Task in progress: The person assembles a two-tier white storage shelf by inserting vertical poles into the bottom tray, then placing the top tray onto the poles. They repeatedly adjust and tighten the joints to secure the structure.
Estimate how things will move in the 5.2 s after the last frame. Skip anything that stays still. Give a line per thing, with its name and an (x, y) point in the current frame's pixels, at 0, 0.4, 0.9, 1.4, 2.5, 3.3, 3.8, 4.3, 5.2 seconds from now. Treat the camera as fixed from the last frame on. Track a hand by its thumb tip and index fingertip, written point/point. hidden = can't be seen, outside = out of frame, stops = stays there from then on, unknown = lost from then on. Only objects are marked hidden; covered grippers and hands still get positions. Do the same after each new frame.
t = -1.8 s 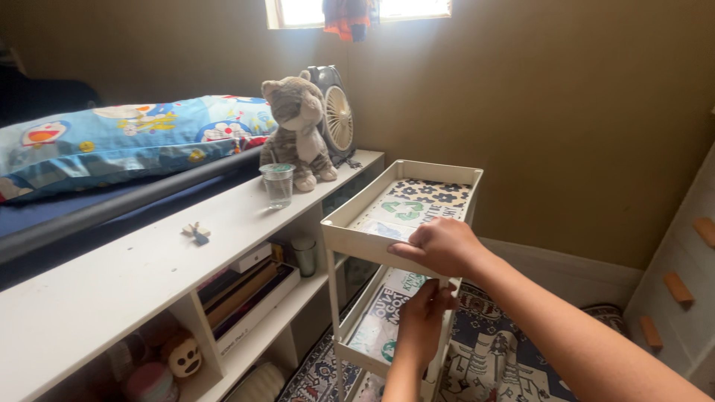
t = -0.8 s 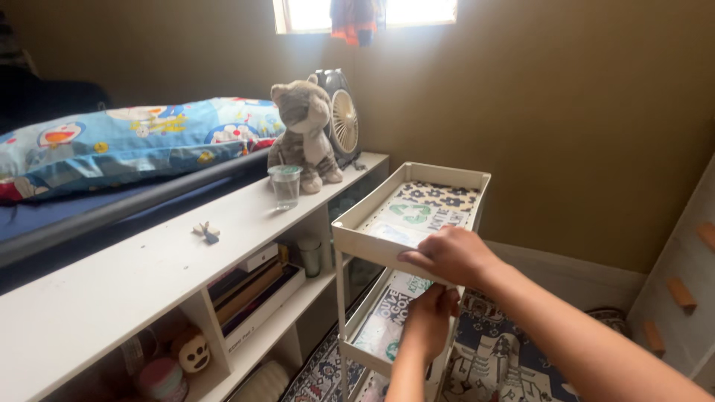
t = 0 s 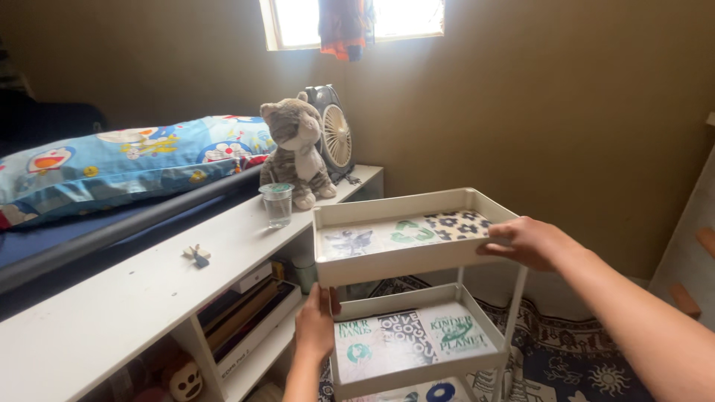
white tiered storage shelf: (408, 268) (406, 256) (414, 258) (416, 254) (419, 267) (416, 261) (420, 270) (415, 272) (414, 260)
left hand: (327, 285)/(335, 289) (402, 310)/(362, 285) (468, 316)/(472, 313) (434, 312)/(447, 325) (353, 292)/(352, 295) (426, 262)/(401, 280) (463, 333)/(461, 325) (348, 323)/(361, 336) (469, 318)/(470, 318)
right hand: (478, 253)/(483, 245) (447, 261)/(476, 262) (428, 257)/(448, 261) (401, 249)/(418, 266) (430, 259)/(450, 283) (431, 265)/(444, 276) (424, 260)/(444, 280) (449, 258)/(454, 245) (414, 270)/(446, 276)

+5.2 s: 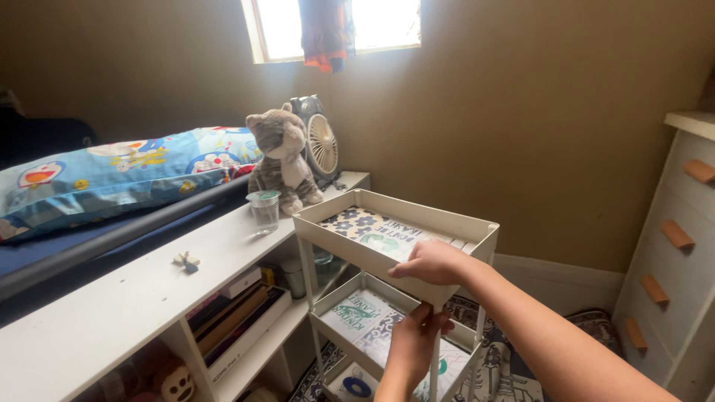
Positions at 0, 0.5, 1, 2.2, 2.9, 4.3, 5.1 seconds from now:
white tiered storage shelf: (391, 262) (390, 262) (382, 275) (388, 272) (385, 272) (371, 265) (374, 268)
left hand: (444, 316)/(446, 316) (441, 321)/(444, 328) (379, 316)/(386, 324) (361, 270)/(349, 266) (329, 270)/(322, 265) (316, 262)/(282, 258) (286, 257)/(282, 244)
right hand: (390, 272)/(423, 277) (394, 278)/(413, 284) (413, 250)/(431, 262) (408, 268)/(418, 273) (435, 252)/(428, 221) (347, 247)/(350, 244) (425, 226)/(448, 201)

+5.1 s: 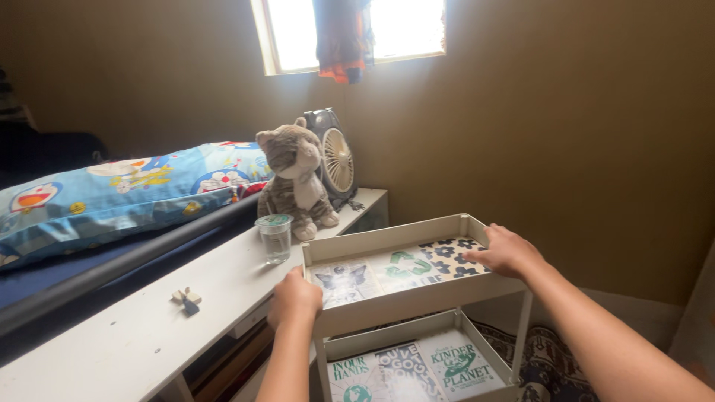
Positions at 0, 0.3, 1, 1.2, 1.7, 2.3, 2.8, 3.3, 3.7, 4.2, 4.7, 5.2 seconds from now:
white tiered storage shelf: (408, 304) (417, 300) (425, 307) (416, 312) (409, 303) (456, 300) (449, 292) (425, 308) (425, 285) (414, 289) (470, 277) (466, 273)
left hand: (308, 290)/(305, 273) (312, 281)/(313, 281) (327, 274)/(313, 263) (458, 253)/(445, 229) (509, 278)/(502, 282) (364, 259)/(353, 248) (343, 292)/(332, 261) (402, 230)/(392, 209) (486, 246)/(483, 224) (493, 245)/(484, 220) (381, 239)/(365, 224) (374, 242)/(360, 228)
right hand: (465, 254)/(491, 225) (490, 267)/(513, 233) (529, 266)/(528, 263) (524, 270)/(526, 260) (523, 279)/(526, 273) (384, 268)/(379, 256) (338, 267)/(333, 256) (415, 231)/(422, 212) (490, 251)/(496, 221) (484, 267)/(492, 224) (380, 255)/(382, 229) (369, 252)/(365, 228)

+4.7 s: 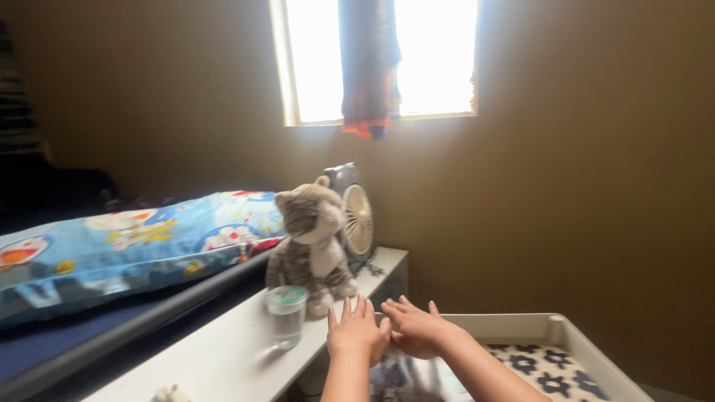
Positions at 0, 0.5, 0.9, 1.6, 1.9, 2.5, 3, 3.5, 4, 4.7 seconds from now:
white tiered storage shelf: (492, 374) (484, 369) (483, 369) (469, 387) (459, 394) stops
small dark plastic cap: outside outside outside outside outside outside (172, 396) (166, 376) (301, 325) (580, 343)
left hand: (385, 318)/(367, 295) (377, 318)/(361, 297) (375, 313)/(355, 299) (347, 352)/(328, 327) (250, 329)/(257, 309) outside/(196, 386) (177, 401)/(172, 400) (198, 363)/(204, 359) (325, 292)/(309, 276) (507, 348)/(471, 316)
right hand: (384, 337)/(386, 302) (371, 335)/(368, 301) (371, 338)/(370, 302) (360, 369)/(369, 338) (326, 311)/(328, 295) outside/(200, 396) (194, 385)/(198, 368) (208, 351)/(222, 326) (330, 286)/(327, 261) (525, 310)/(521, 273)

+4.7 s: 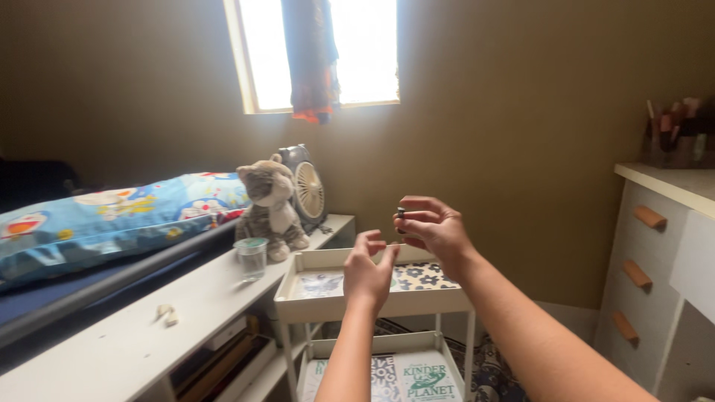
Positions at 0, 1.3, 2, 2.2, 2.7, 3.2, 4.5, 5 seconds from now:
white tiered storage shelf: (380, 307) (398, 310) (384, 314) (386, 317) (387, 315) (385, 316) (383, 310) (431, 302)
small dark plastic cap: (400, 217) (482, 294) (433, 312) (428, 319) (421, 314) (418, 321) hidden hidden
left hand: (397, 250)/(378, 236) (439, 319)/(466, 304) (418, 345)/(405, 329) (410, 342)/(399, 335) (400, 350)/(391, 342) (400, 349)/(390, 342) (392, 349)/(388, 342) (369, 310)/(368, 294)
right hand: (400, 221)/(402, 203) (479, 301)/(482, 288) (430, 319)/(433, 307) (427, 327)/(429, 313) (417, 321)/(421, 309) (415, 328)/(420, 317) (418, 319)/(415, 309) (286, 256)/(289, 252)

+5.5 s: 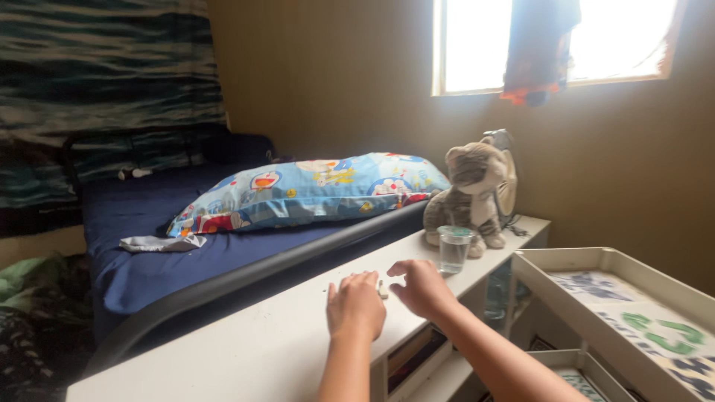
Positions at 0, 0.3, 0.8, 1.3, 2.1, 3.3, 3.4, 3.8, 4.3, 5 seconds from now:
white tiered storage shelf: (631, 341) (631, 341) (631, 341) (631, 341) (631, 341) (543, 338) (542, 340) (544, 338) (538, 336) (550, 334)
small cream plastic cap: (383, 293) (383, 293) (379, 298) (451, 267) outside outside outside outside outside hidden
left hand: (373, 292)/(375, 275) (371, 293)/(372, 282) (390, 308)/(381, 291) (447, 269)/(444, 260) outside outside/(703, 399) outside/(705, 397) outside outside outside
right hand: (392, 286)/(388, 272) (381, 295)/(372, 283) (385, 295)/(377, 289) (455, 264)/(446, 261) outside outside outside outside outside outside

